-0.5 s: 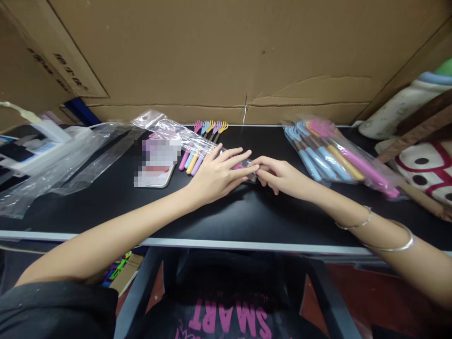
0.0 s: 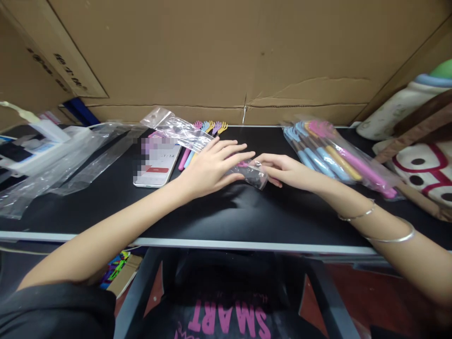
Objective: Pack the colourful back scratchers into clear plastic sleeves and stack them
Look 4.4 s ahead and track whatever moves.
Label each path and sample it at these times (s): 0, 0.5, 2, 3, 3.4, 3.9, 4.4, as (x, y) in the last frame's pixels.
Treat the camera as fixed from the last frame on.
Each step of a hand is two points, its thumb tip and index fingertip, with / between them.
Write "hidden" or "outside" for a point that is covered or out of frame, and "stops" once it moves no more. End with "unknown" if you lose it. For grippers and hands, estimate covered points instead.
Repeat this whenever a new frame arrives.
pink back scratcher: (257, 169) (253, 169) (236, 167) (249, 159) (246, 159) (243, 154) (240, 156)
clear plastic sleeve: (201, 144) (202, 153) (222, 167) (247, 158) (246, 158) (245, 153) (244, 154)
left hand: (243, 174)/(252, 153) (232, 172)/(239, 155) (236, 170)/(243, 158) (223, 160)/(232, 152) (223, 163)/(237, 153) (225, 164)/(235, 149) (233, 161)/(236, 151)
right hand: (256, 169)/(250, 169) (261, 175)/(252, 168) (258, 175)/(257, 177) (271, 163)/(276, 160) (274, 153)/(271, 151) (282, 138)/(276, 144) (282, 139)/(270, 143)

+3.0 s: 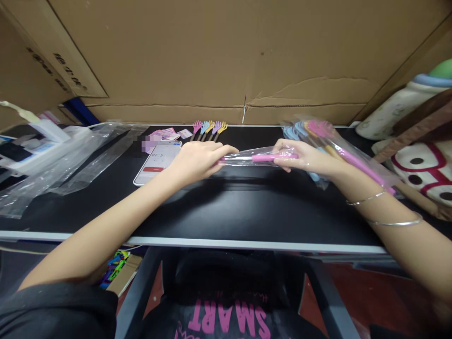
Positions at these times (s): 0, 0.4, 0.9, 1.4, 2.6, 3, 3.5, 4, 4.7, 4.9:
pink back scratcher: (249, 158) (246, 159) (242, 153) (240, 155) (253, 155) (250, 160) stops
left hand: (223, 160)/(231, 152) (223, 163)/(237, 153) (225, 163)/(235, 148) (233, 161)/(236, 150) (252, 148)/(253, 148) (246, 168)/(249, 163) (246, 187)/(236, 179) (249, 192)/(240, 181) (246, 190)/(241, 186) (247, 190)/(241, 188)
right hand: (271, 162)/(276, 159) (274, 152)/(271, 150) (282, 137)/(276, 144) (282, 138)/(270, 142) (245, 184)/(252, 181) (246, 189)/(252, 185) (244, 192)/(251, 186) (244, 194)/(253, 182) (252, 187)/(248, 182) (251, 185)/(249, 181)

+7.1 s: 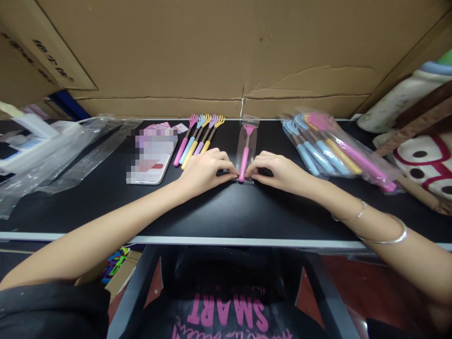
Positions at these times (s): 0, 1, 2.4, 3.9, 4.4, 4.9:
left hand: (236, 176)/(235, 174) (228, 196)/(244, 179) (229, 208)/(246, 179) (233, 202)/(243, 173) (230, 205)/(241, 171) (235, 194)/(241, 173)
right hand: (252, 175)/(245, 178) (270, 190)/(248, 183) (268, 196)/(247, 183) (265, 195)/(246, 172) (265, 198)/(245, 172) (258, 185)/(243, 173)

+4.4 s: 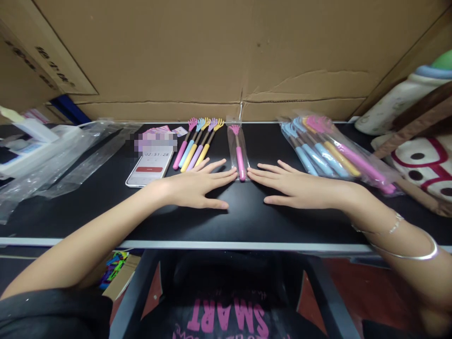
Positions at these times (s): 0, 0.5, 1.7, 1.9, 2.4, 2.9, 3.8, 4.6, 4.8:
left hand: (229, 208)/(240, 173) (234, 197)/(240, 176) (230, 170)/(219, 173) (228, 163)/(224, 164) (239, 177)/(243, 174) (244, 191)/(252, 182) (239, 182)/(237, 177) (243, 183)/(234, 183) (244, 181)/(233, 183)
right hand: (264, 201)/(244, 174) (258, 188)/(243, 176) (249, 186)/(237, 175) (247, 190)/(233, 172) (243, 201)/(226, 187) (258, 170)/(252, 171) (249, 186)/(242, 162) (249, 188)/(247, 180) (250, 184)/(249, 182)

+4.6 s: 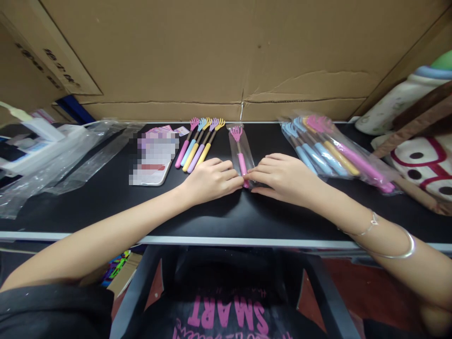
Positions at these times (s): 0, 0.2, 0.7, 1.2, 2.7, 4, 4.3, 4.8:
pink back scratcher: (241, 156) (241, 157) (241, 156) (241, 158) (243, 158) (244, 161) (243, 160) (257, 167)
clear plastic sleeve: (241, 155) (241, 156) (241, 155) (241, 157) (243, 157) (244, 161) (244, 160) (258, 167)
left hand: (244, 181)/(234, 181) (245, 179)/(233, 181) (243, 180)/(232, 182) (245, 183)/(232, 183) (244, 189)/(240, 184) (238, 189)/(242, 163) (237, 189)/(241, 163) (243, 193)/(253, 179)
right hand: (250, 186)/(247, 178) (251, 182)/(250, 181) (251, 180)/(256, 184) (252, 179)/(257, 186) (248, 190)/(248, 187) (251, 181)/(244, 159) (252, 180)/(244, 159) (258, 159)/(258, 162)

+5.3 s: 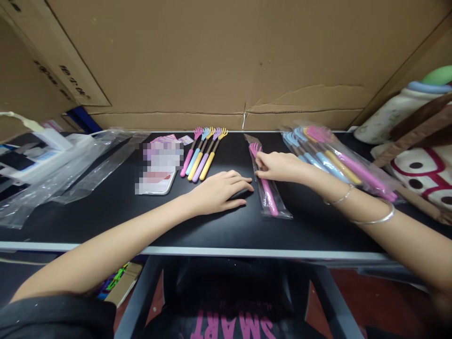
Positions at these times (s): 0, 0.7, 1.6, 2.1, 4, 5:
pink back scratcher: (263, 177) (335, 134) (354, 156) stops
clear plastic sleeve: (264, 177) (335, 135) (354, 156) stops
right hand: (257, 173)/(260, 169) (319, 125)/(314, 112) (349, 126)/(345, 127) (262, 191)/(252, 180) (262, 195)/(251, 183) (271, 178)/(264, 170)

